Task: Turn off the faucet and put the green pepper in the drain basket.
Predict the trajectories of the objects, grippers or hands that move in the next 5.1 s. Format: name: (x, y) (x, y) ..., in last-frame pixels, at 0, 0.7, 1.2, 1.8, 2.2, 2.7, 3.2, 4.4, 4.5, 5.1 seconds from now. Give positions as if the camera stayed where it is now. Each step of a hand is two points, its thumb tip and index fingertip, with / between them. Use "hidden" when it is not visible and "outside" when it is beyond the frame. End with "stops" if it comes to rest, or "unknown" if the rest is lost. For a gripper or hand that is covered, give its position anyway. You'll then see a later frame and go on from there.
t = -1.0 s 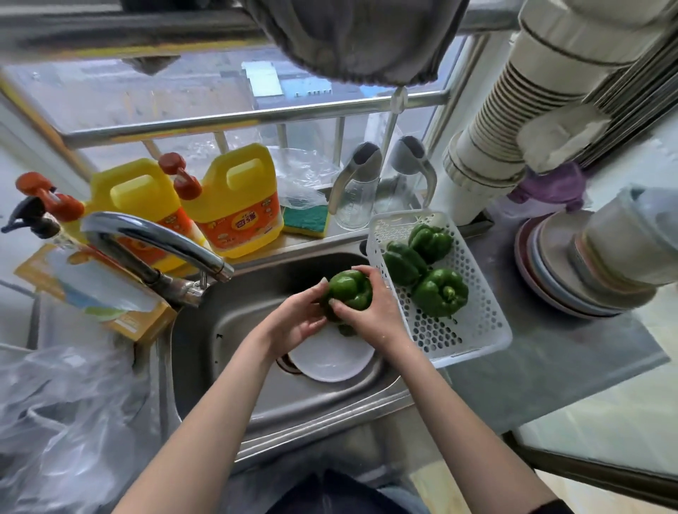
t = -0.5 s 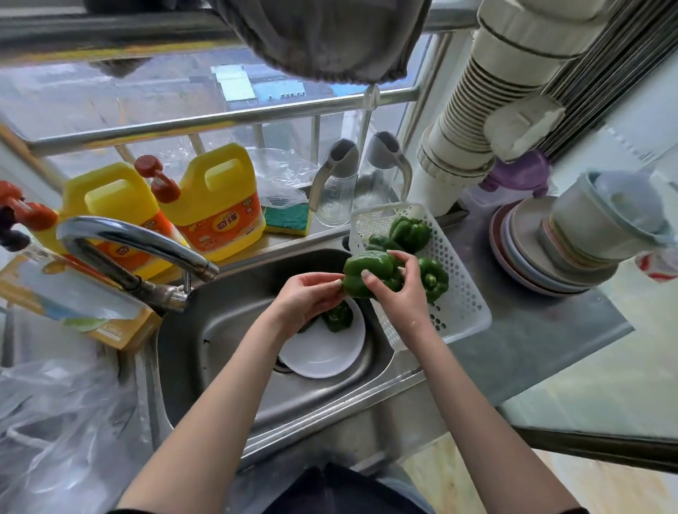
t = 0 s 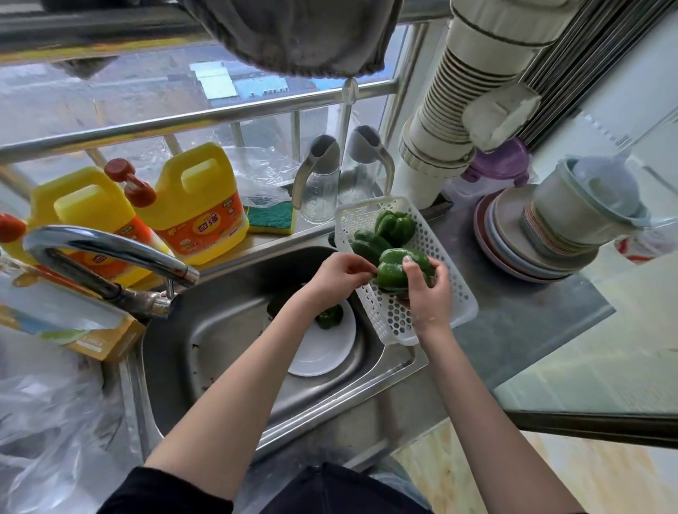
green bell pepper: (403, 270) (401, 310) stops
small dark green bell pepper: (329, 316) (329, 316) (327, 303) (299, 315) (297, 312) (425, 227) (424, 232) stops
large green bell pepper: (281, 305) (281, 305) (281, 305) (281, 305) (281, 305) (281, 305) (281, 305) (284, 312) (282, 309) (304, 284)
left hand: (368, 275)/(376, 274) (325, 288)/(329, 285) (265, 328)/(277, 327) (285, 301)/(300, 318) (295, 300)/(294, 282) (289, 306)/(293, 294) (281, 313)/(289, 310) (265, 286)/(290, 310) (285, 286)/(297, 300) (311, 322)/(303, 258)
right hand: (401, 257)/(416, 257) (357, 272)/(353, 269) (323, 330)/(318, 298) (297, 328)/(308, 305) (293, 332)/(288, 286) (412, 228)/(441, 217) (402, 230)/(408, 203) (273, 339)/(288, 284) (271, 342)/(285, 271) (291, 318)/(300, 250)

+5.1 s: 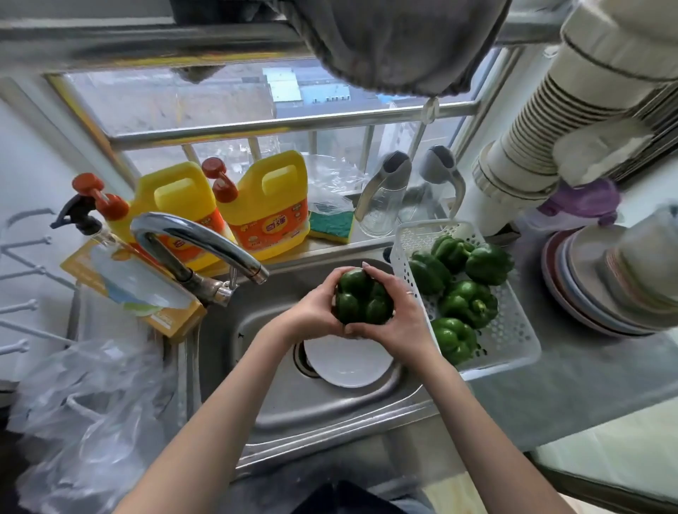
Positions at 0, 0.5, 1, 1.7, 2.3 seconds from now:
large green bell pepper: (362, 298) (463, 274) (440, 251) (457, 281) (457, 281)
left hand: (363, 336)/(362, 271) (454, 304)/(449, 242) (432, 302)/(378, 261) (432, 314)/(403, 279) (444, 347)/(406, 282)
right hand: (345, 329)/(363, 264) (447, 304)/(475, 244) (424, 245)/(438, 212) (485, 240)/(475, 232) (509, 280)/(491, 284)

